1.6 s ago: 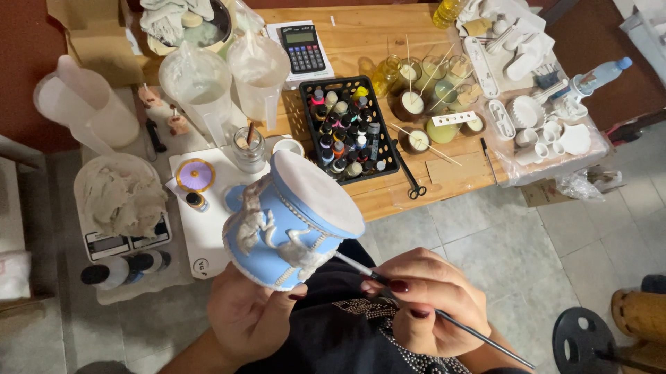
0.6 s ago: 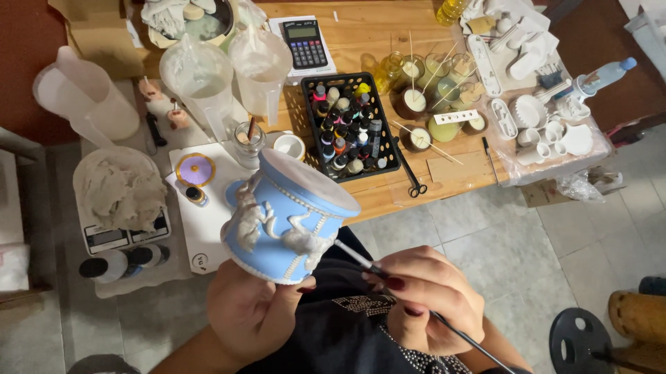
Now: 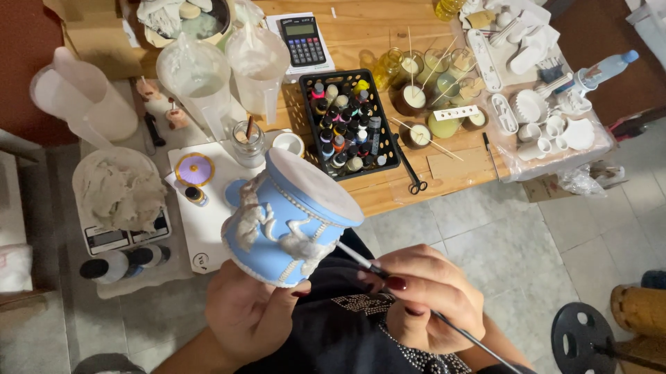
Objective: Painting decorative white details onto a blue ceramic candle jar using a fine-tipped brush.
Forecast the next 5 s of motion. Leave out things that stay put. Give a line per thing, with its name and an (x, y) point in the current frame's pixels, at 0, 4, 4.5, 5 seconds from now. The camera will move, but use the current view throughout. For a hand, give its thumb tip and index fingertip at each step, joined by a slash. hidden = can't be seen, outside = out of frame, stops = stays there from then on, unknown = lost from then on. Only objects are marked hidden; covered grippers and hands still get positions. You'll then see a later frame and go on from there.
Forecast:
fine-tipped black paintbrush: (427, 308) (445, 241) (446, 244) (447, 310)
right hand: (403, 301)/(402, 279) (418, 250)/(412, 243) (420, 253)/(413, 246) (405, 293)/(427, 283)

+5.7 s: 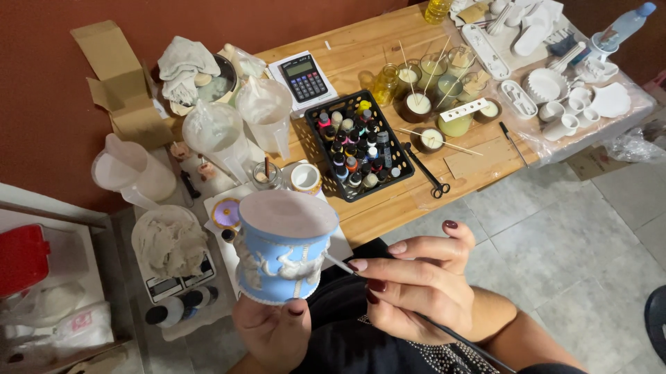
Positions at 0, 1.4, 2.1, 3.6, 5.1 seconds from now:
blue ceramic jar with white relief: (284, 247) (288, 248) (290, 248) (261, 243) (292, 247)
fine-tipped black paintbrush: (418, 314) (430, 306) (418, 315) (342, 230) (449, 276)
left hand: (298, 304)/(290, 272) (299, 305)/(289, 273) (302, 305)/(294, 278) (240, 284)/(245, 258) (267, 296)/(286, 242)
right hand: (369, 289)/(385, 283) (379, 282)/(387, 273) (374, 291)/(378, 278) (335, 240)/(341, 241) (423, 270)/(425, 260)

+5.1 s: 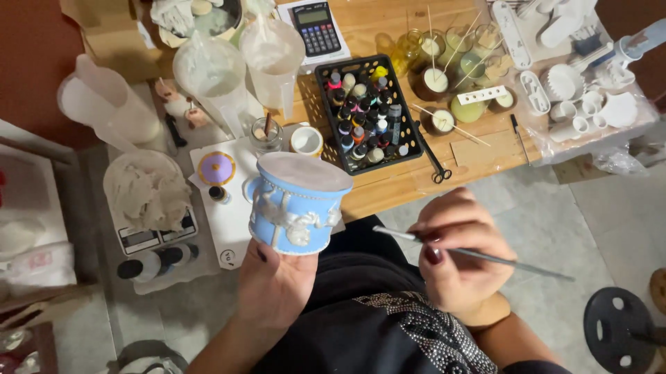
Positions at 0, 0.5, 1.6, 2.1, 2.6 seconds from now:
fine-tipped black paintbrush: (470, 253) (437, 275) (435, 273) (432, 277) (492, 279)
left hand: (266, 252)/(286, 196) (287, 258)/(285, 225) (290, 259)/(291, 231) (289, 255)/(291, 228) (281, 252)/(283, 219)
right hand: (444, 244)/(446, 234) (389, 248)/(397, 245) (386, 247)/(391, 241) (384, 249)/(390, 245) (420, 247)/(427, 243)

